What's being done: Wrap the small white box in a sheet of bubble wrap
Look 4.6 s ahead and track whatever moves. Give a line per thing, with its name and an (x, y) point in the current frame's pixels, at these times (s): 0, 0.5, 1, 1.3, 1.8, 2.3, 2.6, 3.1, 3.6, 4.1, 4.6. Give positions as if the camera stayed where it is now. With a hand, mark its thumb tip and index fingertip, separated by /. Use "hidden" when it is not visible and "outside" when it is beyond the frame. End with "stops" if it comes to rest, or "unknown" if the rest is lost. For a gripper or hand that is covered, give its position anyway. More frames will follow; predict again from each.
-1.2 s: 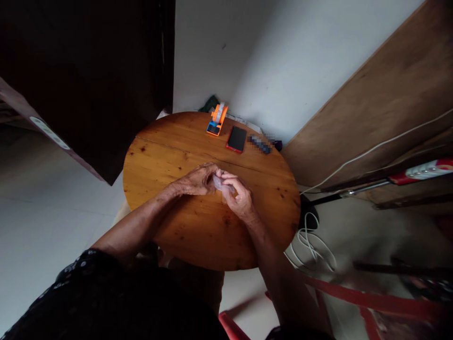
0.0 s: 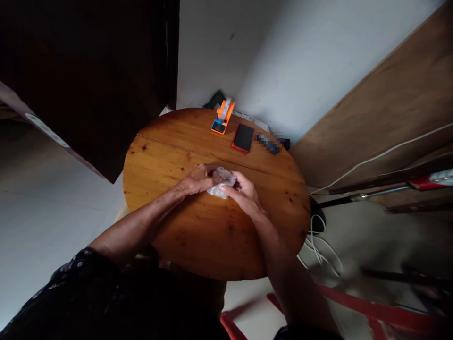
left hand: (221, 179)/(221, 179) (223, 185)/(224, 165) (225, 193)/(231, 167) (225, 192)/(233, 169) (226, 185)/(228, 163) (226, 180)/(225, 164) (223, 178)/(224, 166) (221, 177)/(226, 176) (223, 179)/(225, 179) (222, 174)/(223, 167) (220, 175)/(221, 166)
right hand: (221, 187)/(223, 174) (229, 179)/(225, 177) (231, 179)/(229, 176) (233, 174)/(228, 178) (232, 177)/(226, 178) (229, 178)/(222, 180) (228, 178)/(224, 177) (228, 184)/(222, 184) (229, 183)/(223, 183) (238, 178)/(234, 175) (228, 186)/(226, 180)

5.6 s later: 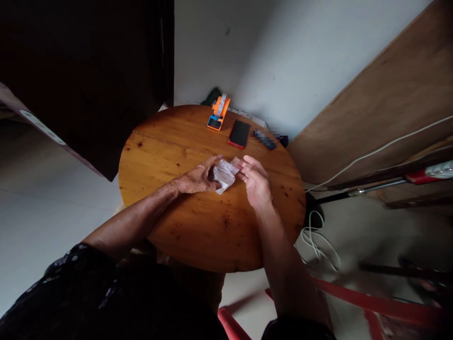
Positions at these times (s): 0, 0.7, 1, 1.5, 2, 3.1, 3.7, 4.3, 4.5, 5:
sheet of bubble wrap: (224, 175) (228, 180) (218, 182) (219, 186) (223, 175) (223, 165) (223, 168) (217, 172) stops
left hand: (223, 188)/(226, 157) (230, 190)/(232, 167) (220, 174)/(221, 168) (221, 176)/(227, 165) (222, 164)/(214, 154) (194, 154)/(194, 153) (200, 167)/(204, 156) (209, 179)/(210, 177) (214, 176)/(215, 161) (221, 195)/(220, 156)
right hand: (244, 165)/(241, 156) (246, 164)/(247, 160) (250, 162)/(254, 159) (228, 172)/(230, 171) (241, 166)/(242, 164) (247, 164)/(247, 166) (251, 168)/(252, 163) (230, 182)/(228, 176) (234, 188)/(230, 178) (221, 180)/(224, 171)

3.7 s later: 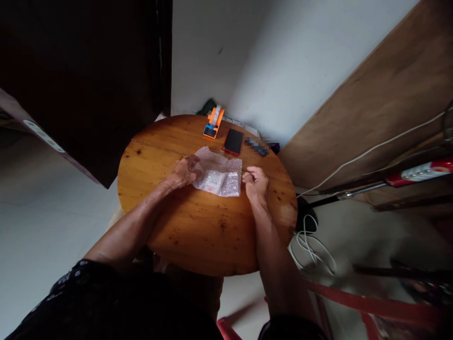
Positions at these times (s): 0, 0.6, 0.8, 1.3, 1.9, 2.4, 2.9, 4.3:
sheet of bubble wrap: (218, 174) (213, 178) (212, 180) (211, 178) (210, 180) (210, 183) (211, 180) hidden
small white box: (212, 180) (212, 180) (212, 180) (220, 179) (252, 177) (256, 176) (256, 176) (223, 174)
left hand: (196, 173)/(200, 162) (205, 184)/(206, 183) (210, 181)/(211, 167) (217, 199)/(215, 162) (218, 205)/(215, 177) (218, 205)/(217, 179) (207, 190)/(205, 171) unknown
right hand: (245, 173)/(245, 168) (225, 187)/(223, 181) (230, 193)/(225, 183) (217, 185)/(219, 177) (245, 175)/(243, 164) (225, 180)/(224, 173) (226, 181)/(225, 172) (223, 178)/(226, 166)

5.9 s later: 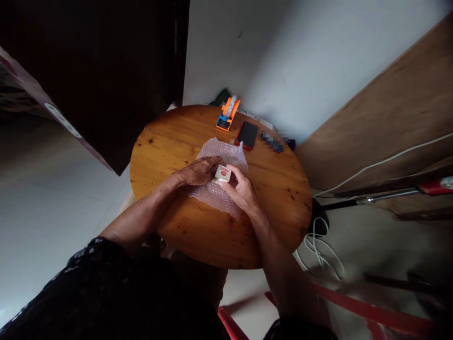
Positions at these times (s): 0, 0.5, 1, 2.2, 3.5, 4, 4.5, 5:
sheet of bubble wrap: (219, 178) (219, 178) (219, 178) (222, 175) (229, 168) (229, 170) (229, 170) (227, 166)
left hand: (213, 173)/(224, 164) (212, 173)/(224, 162) (215, 171)/(225, 164) (201, 205)/(212, 184) (225, 173)/(220, 172) (229, 175)/(219, 174) (229, 176)/(221, 172) (222, 171)/(221, 167)
right hand: (221, 181)/(224, 166) (221, 184)/(225, 164) (223, 184)/(226, 164) (224, 184)/(224, 164) (231, 175)/(233, 176) (230, 176)/(232, 176) (239, 173)/(239, 173) (223, 180)/(220, 178)

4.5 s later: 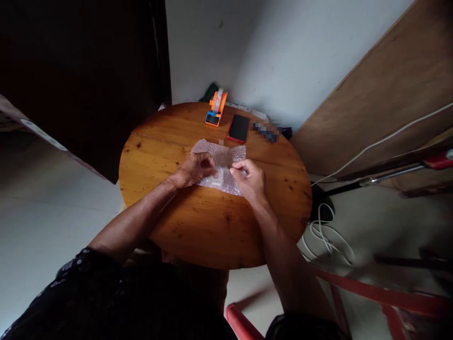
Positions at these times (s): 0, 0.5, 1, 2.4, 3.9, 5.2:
left hand: (221, 173)/(212, 170) (213, 168)/(212, 164) (195, 167)/(199, 161) unknown
right hand: (231, 169)/(231, 169) (215, 178)/(213, 176) (211, 180)/(208, 171) (215, 178)/(205, 172) (241, 170)/(242, 156) (226, 169)/(228, 156)

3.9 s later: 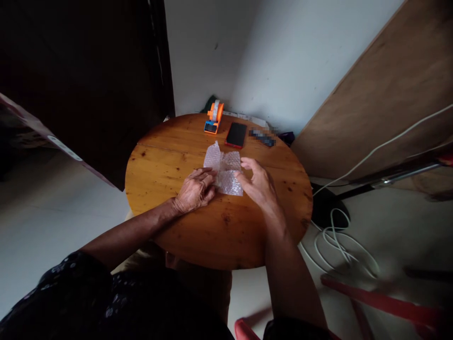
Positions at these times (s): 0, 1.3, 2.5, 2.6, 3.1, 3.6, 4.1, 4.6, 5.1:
sheet of bubble wrap: (223, 171) (218, 166) (215, 165) (216, 164) (216, 163) (216, 164) (216, 164) (217, 162) (219, 160)
left hand: (212, 188)/(217, 183) (215, 190)/(220, 183) (218, 180)/(213, 176) (221, 180)/(214, 176) (215, 186)/(214, 181) stops
right hand: (237, 173)/(238, 160) (221, 172)/(224, 161) (223, 179)/(223, 158) (223, 179)/(223, 158) (226, 174)/(226, 157) (226, 170)/(217, 157) (230, 162)/(231, 154) (215, 159)/(220, 157) (217, 158)/(219, 156)

